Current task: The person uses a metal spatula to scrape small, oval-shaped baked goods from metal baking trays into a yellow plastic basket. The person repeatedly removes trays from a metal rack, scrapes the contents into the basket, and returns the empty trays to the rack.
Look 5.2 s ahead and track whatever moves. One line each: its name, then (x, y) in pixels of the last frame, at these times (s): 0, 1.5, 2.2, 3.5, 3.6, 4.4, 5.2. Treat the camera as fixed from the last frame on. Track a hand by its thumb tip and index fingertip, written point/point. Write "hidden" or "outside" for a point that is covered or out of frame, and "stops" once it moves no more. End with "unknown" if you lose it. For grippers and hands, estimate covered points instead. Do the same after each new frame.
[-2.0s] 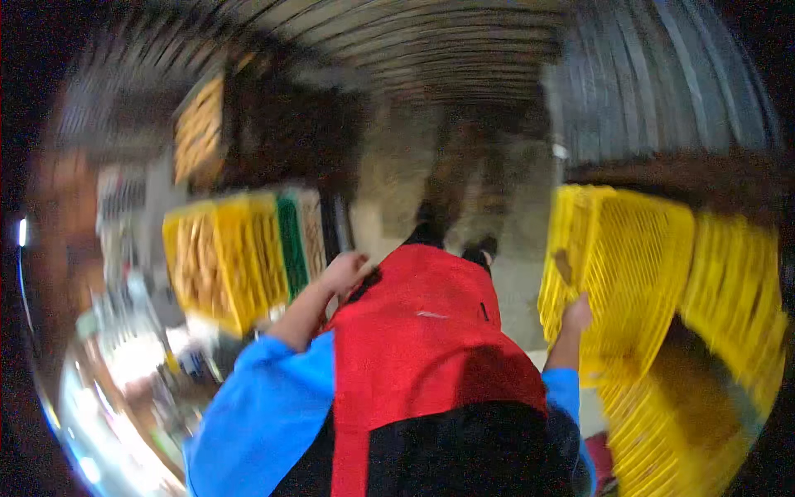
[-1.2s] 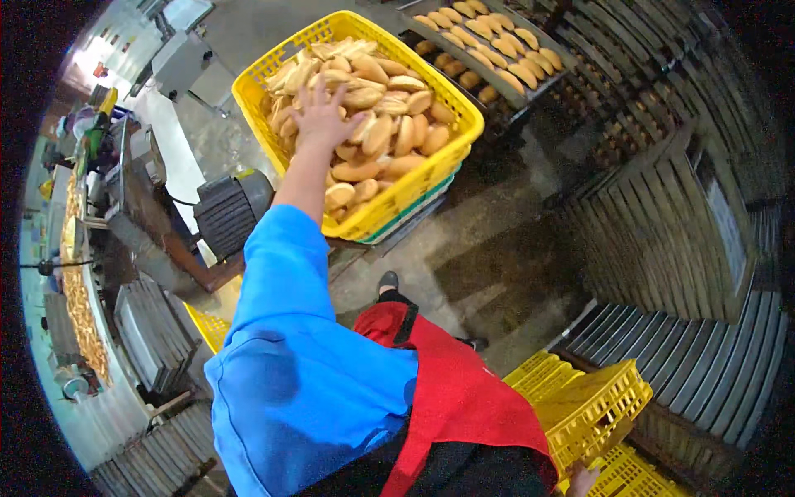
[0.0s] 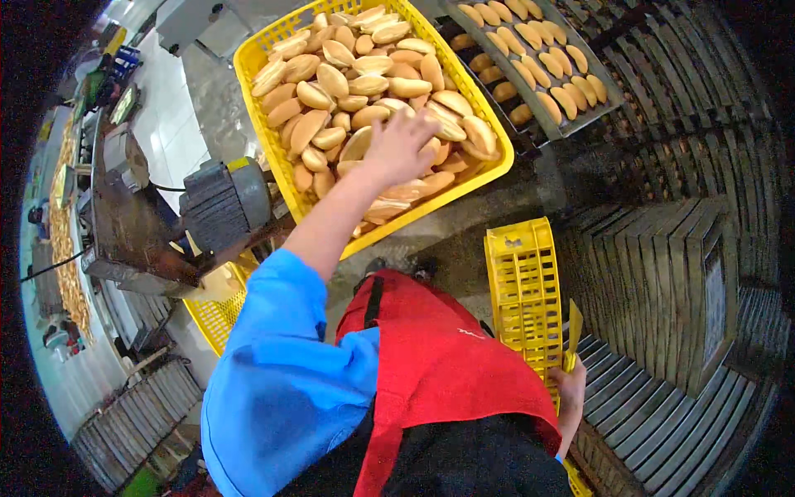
yellow plastic basket: (527, 317) (389, 139) (343, 95) (363, 111) (354, 95) (358, 98) (366, 94)
metal spatula with yellow handle: (573, 338) (579, 123) (416, 37) (508, 73) (508, 74) (507, 78) (608, 125)
left hand: (431, 151)/(433, 122) (323, 192)/(311, 173) (311, 180)/(279, 158) (261, 185)/(246, 177) (228, 203)/(225, 197) (151, 175)/(158, 178) (195, 165)/(208, 177)
right hand: (554, 368)/(557, 356) (553, 178)/(559, 146) (416, 65)/(421, 48) (529, 107)/(542, 87) (526, 109)/(540, 87) (525, 115)/(540, 94) (613, 134)/(617, 142)

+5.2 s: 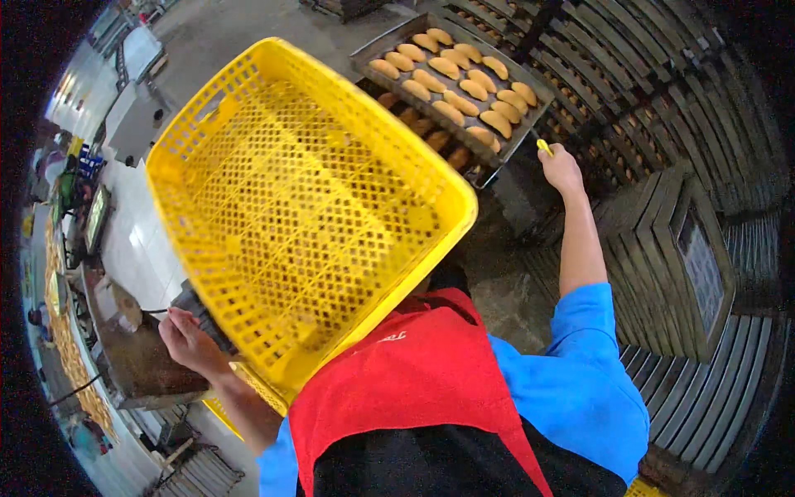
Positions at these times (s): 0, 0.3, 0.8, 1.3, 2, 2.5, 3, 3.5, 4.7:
metal spatula with yellow handle: (537, 139) (539, 104) (543, 78) (524, 98) (533, 84) (521, 98) (503, 103) (416, 66) (481, 100)
metal baking tray: (453, 87) (453, 87) (461, 85) (448, 99) (449, 103) stops
left hand: (171, 309)/(185, 314) (336, 216)/(333, 214) (504, 159)/(497, 137) (464, 140)/(436, 139) (451, 142)/(427, 147) (436, 145)/(416, 145) (441, 147)/(420, 147) stops
right hand: (544, 146)/(551, 151) (559, 100)/(559, 98) (551, 68)/(551, 69) (529, 103)/(524, 97) (555, 83)/(545, 76) (543, 91)/(539, 88) (528, 110)/(519, 103) (429, 69)/(427, 69) (502, 103)/(499, 103)

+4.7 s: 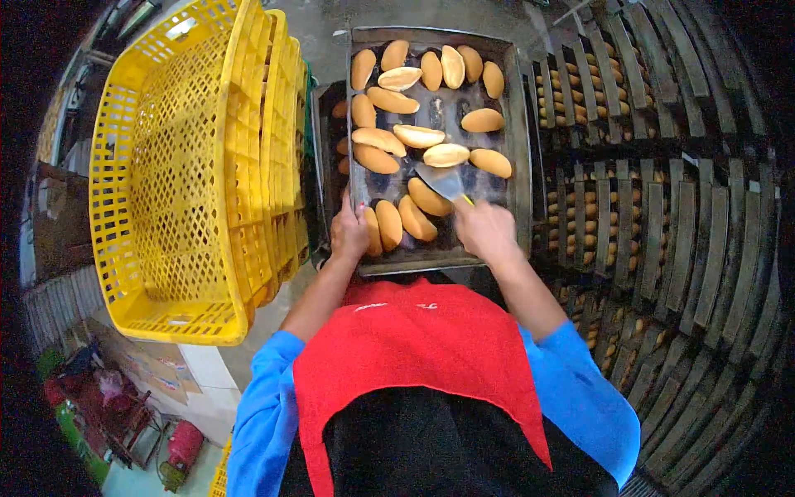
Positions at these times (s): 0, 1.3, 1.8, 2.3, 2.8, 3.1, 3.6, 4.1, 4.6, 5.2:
yellow plastic basket: (174, 174) (174, 174) (174, 174) (167, 203) (123, 261) stops
metal spatula with yellow handle: (447, 186) (531, 162) (315, 116) (265, 84) (115, 183) (67, 207) hidden hidden hidden hidden
metal baking tray: (432, 147) (100, 137) (61, 211) (62, 210) (41, 230) hidden hidden (50, 231) (50, 226) (48, 233)
left hand: (360, 205)/(347, 186) (50, 249)/(60, 236) (48, 278)/(41, 264) (53, 276)/(44, 262) unknown
right hand: (466, 209)/(466, 205) (539, 212)/(551, 188) (298, 172)/(334, 155) (253, 130)/(278, 121) (134, 222)/(137, 180) (87, 242)/(89, 208) (47, 257)/(40, 233) unknown

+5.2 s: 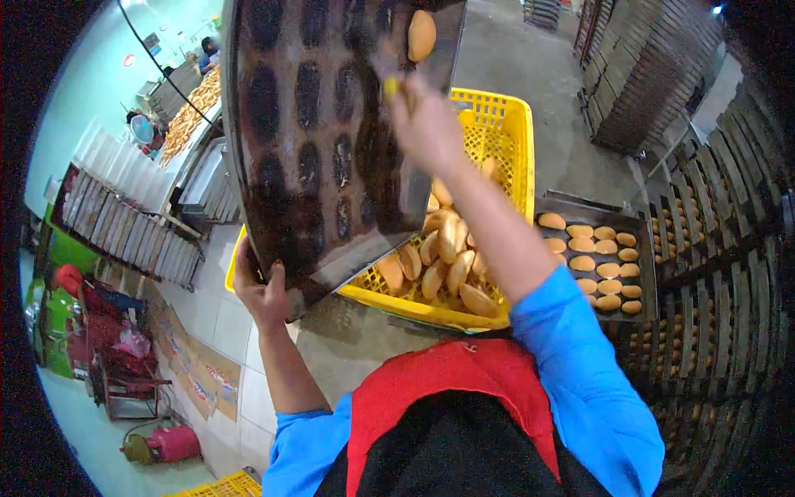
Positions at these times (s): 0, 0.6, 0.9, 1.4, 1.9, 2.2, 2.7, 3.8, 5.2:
metal spatula with yellow handle: (385, 72) (364, 111) (405, 46) (363, 143) (325, 165) (352, 196) (397, 113) (356, 185) (418, 139)
metal baking tray: (335, 130) (318, 121) (317, 129) (319, 128) (334, 121) (337, 122) (339, 130) (325, 111) (327, 117)
left hand: (277, 260)/(250, 232) (269, 258)/(241, 233) (271, 263)/(242, 238) (276, 246)/(244, 222) (293, 221)/(265, 196) (299, 215)/(273, 192) (305, 217)/(277, 194) (297, 203)/(262, 182) (283, 203)/(253, 180)
right hand: (397, 95)/(404, 84) (377, 136)/(384, 122) (405, 81)/(415, 80) (379, 180)/(382, 162) (362, 218)/(359, 187) (378, 230)/(377, 204) (401, 156)/(411, 155) (374, 220)/(381, 209) (436, 169)/(440, 154)

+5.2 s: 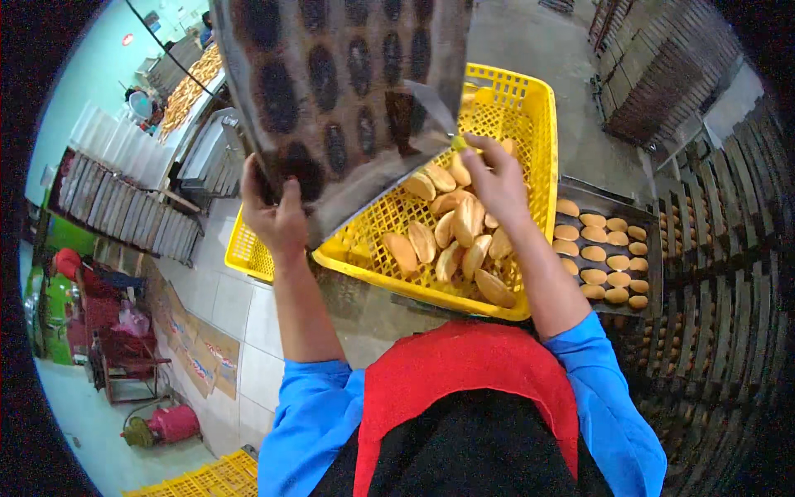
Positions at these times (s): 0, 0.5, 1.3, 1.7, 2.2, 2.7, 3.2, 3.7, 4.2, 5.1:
metal spatula with yellow handle: (441, 116) (430, 79) hidden hidden hidden outside hidden hidden hidden outside
metal baking tray: (342, 87) (378, 50) (750, 390) outside outside outside outside outside outside outside
left hand: (290, 181)/(256, 156) (283, 155)/(251, 123) (648, 197)/(629, 144) outside outside (703, 420)/(700, 395) (664, 471)/(661, 459) (663, 452)/(661, 442) (679, 445)/(670, 450) (614, 447)/(616, 426)
right hand: (460, 149)/(464, 133) (465, 119)/(468, 103) unknown

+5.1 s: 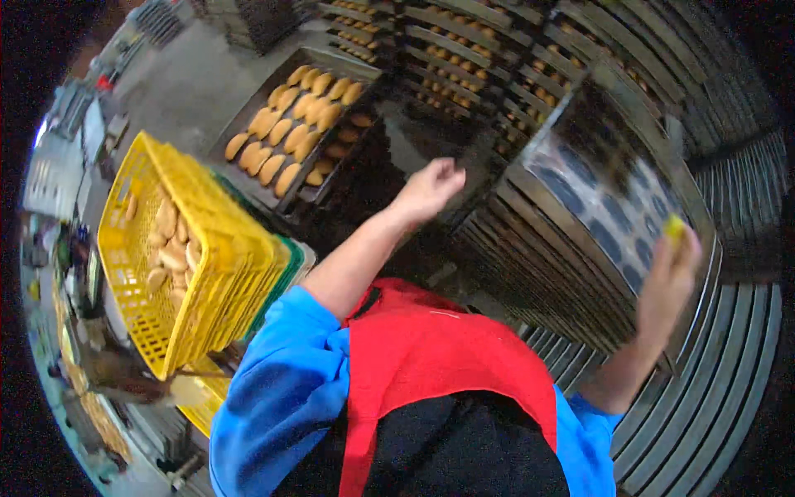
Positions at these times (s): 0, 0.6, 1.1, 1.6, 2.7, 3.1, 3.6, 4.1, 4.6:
metal spatula with yellow handle: (673, 205) (368, 84) (370, 66) (382, 74) (292, 105) (341, 115) (284, 113) (325, 137) (265, 137)
metal baking tray: (296, 124) (296, 124) (287, 123) (295, 126) (302, 139) (303, 135) (296, 133) (296, 129) (292, 127)
left hand: (461, 176)/(449, 164) (305, 225)/(300, 223) (277, 208)/(259, 212) (294, 199)/(264, 199) (301, 199)/(270, 198) (305, 197)/(275, 197) (303, 194)/(274, 194) (305, 193)/(273, 193) (294, 188)/(263, 192)
right hand: (661, 240)/(676, 227) (383, 86)/(390, 84) (378, 49)/(382, 50) (399, 58)/(391, 61) (311, 97)/(310, 96) (363, 99)/(353, 99) (303, 96)/(298, 99) (344, 122)/(333, 125) (285, 126)/(284, 125)

